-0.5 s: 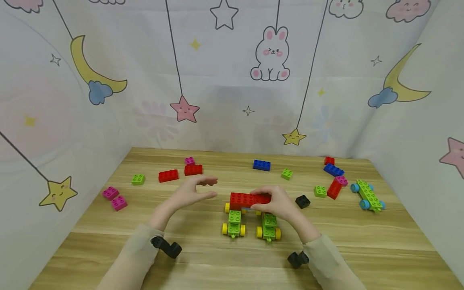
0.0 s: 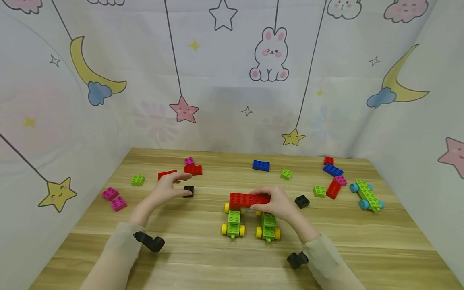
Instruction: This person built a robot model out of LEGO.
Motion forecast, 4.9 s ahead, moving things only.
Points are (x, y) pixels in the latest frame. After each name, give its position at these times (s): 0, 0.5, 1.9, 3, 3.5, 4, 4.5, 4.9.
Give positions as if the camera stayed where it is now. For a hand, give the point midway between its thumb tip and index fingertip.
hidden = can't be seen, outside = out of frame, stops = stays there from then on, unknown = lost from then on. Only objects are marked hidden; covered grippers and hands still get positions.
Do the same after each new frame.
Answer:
black square brick: (188, 192) (188, 192) (188, 191) (209, 186) (222, 188) (227, 192) stops
left hand: (189, 183) (187, 186) (189, 190) (209, 185) (222, 189) (227, 193) stops

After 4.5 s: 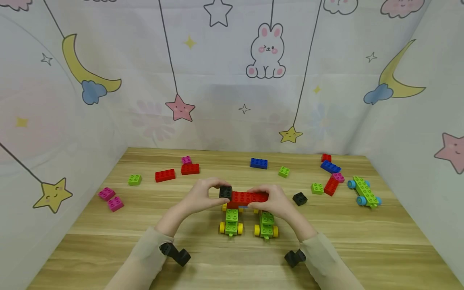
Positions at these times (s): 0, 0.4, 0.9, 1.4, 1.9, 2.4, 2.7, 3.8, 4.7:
left hand: (226, 193) (227, 193) (227, 193) (227, 193) (228, 194) (228, 194) (227, 194) (230, 194) (249, 188)
right hand: (243, 197) (243, 197) (243, 197) (243, 198) (243, 197) (243, 198) (243, 198) (243, 197) (281, 184)

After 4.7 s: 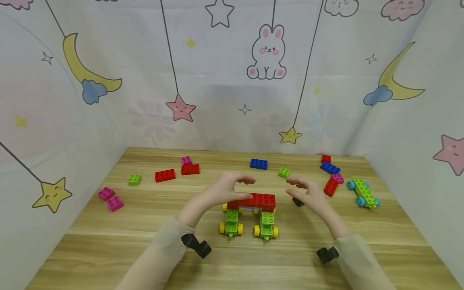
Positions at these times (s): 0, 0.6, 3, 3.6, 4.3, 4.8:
black square brick: (299, 201) (299, 201) (279, 195) stops
right hand: (281, 184) (294, 192) (270, 195) (267, 196) stops

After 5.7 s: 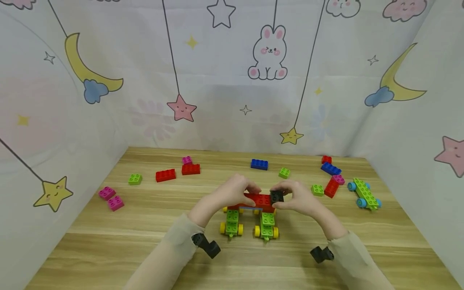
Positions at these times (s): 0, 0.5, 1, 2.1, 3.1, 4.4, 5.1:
lime green square brick: (284, 173) (284, 173) (284, 173) (284, 173) (284, 172) (257, 169) (249, 190)
left hand: (254, 197) (252, 194) (243, 196) stops
right hand: (267, 197) (269, 191) (282, 168) (281, 168) (279, 172) (252, 171) (243, 191)

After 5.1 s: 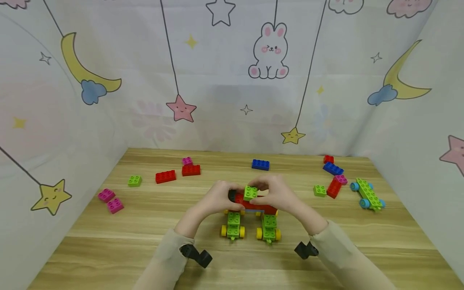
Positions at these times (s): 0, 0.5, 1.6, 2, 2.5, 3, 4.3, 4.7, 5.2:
right hand: (244, 193) (243, 196) (244, 196) (243, 196) (243, 196) (244, 196) (262, 179) (291, 170) (310, 175)

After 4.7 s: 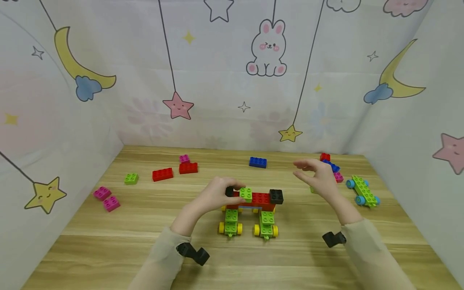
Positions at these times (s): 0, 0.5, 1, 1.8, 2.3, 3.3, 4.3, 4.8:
lime green square brick: (314, 189) (314, 189) (314, 189) (315, 186) (307, 187) (305, 188) (281, 165) (262, 178)
right hand: (289, 167) (307, 172) (310, 179) (307, 185) (300, 186) (299, 187) (275, 166) (257, 179)

